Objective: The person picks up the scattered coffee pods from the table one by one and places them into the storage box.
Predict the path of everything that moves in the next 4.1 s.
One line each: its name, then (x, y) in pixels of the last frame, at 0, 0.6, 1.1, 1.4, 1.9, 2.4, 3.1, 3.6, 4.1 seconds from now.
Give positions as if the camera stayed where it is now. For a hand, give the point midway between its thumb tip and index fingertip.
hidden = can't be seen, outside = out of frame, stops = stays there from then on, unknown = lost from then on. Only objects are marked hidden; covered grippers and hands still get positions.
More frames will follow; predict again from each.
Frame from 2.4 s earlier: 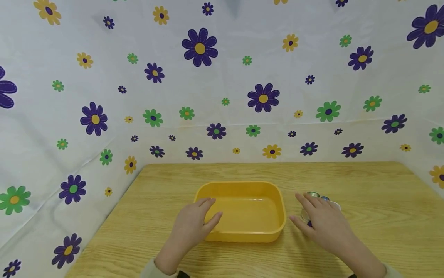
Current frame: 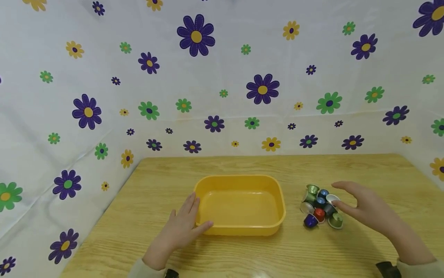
right hand: (317, 191) (317, 201) (318, 205) (319, 209) (320, 212) (321, 214) (324, 221) (324, 222) (320, 216)

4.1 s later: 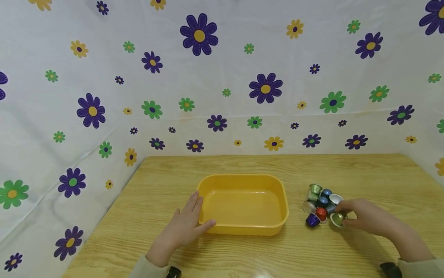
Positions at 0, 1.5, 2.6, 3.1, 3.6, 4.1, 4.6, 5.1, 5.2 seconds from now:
light green coffee pod: (338, 219) (331, 195) (307, 192) (289, 190) (274, 192) (262, 194) (252, 194) (242, 194) (241, 195)
right hand: (323, 215) (319, 194) (296, 192) (280, 188) (266, 190) (254, 192) (244, 193) (235, 194) (234, 194)

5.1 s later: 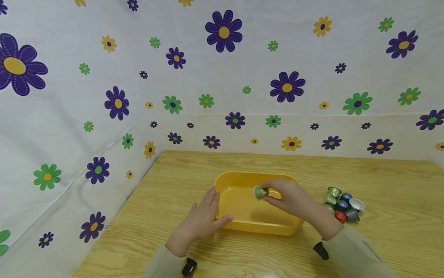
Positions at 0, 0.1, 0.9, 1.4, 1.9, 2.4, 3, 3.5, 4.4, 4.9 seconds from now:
light green coffee pod: (261, 192) (259, 193) (244, 199) (237, 200) (233, 201) (232, 202) (238, 217) stops
right hand: (253, 191) (252, 192) (238, 197) (231, 199) (227, 200) (225, 201) (224, 200) (226, 200) (237, 200) (248, 199)

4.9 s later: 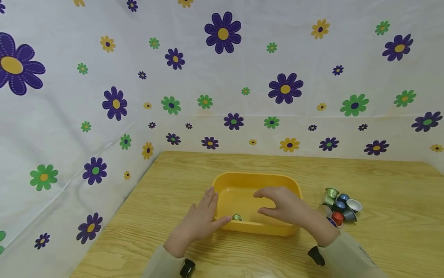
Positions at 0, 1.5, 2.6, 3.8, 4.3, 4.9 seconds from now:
right hand: (247, 200) (274, 200) (294, 200) (312, 203) (321, 206) (337, 211)

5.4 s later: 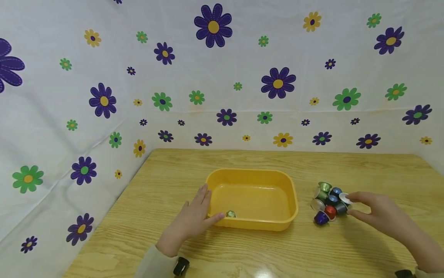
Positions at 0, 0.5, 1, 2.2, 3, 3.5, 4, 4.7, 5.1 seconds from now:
black coffee pod with white lid: (345, 199) (347, 200) (346, 200) (346, 199) (349, 202) (350, 205) (352, 207) (354, 204) (355, 199)

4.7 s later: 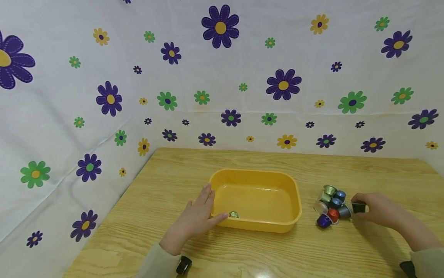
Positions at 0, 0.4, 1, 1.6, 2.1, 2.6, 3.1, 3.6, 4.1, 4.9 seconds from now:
black coffee pod with white lid: (359, 207) (360, 203) (360, 198) (357, 198) (352, 198) (346, 198) (341, 196) (337, 196) (330, 194) (322, 194)
right hand: (337, 207) (338, 201) (337, 195) (335, 195) (330, 195) (325, 194) (320, 193) (316, 192) (311, 191) (304, 191)

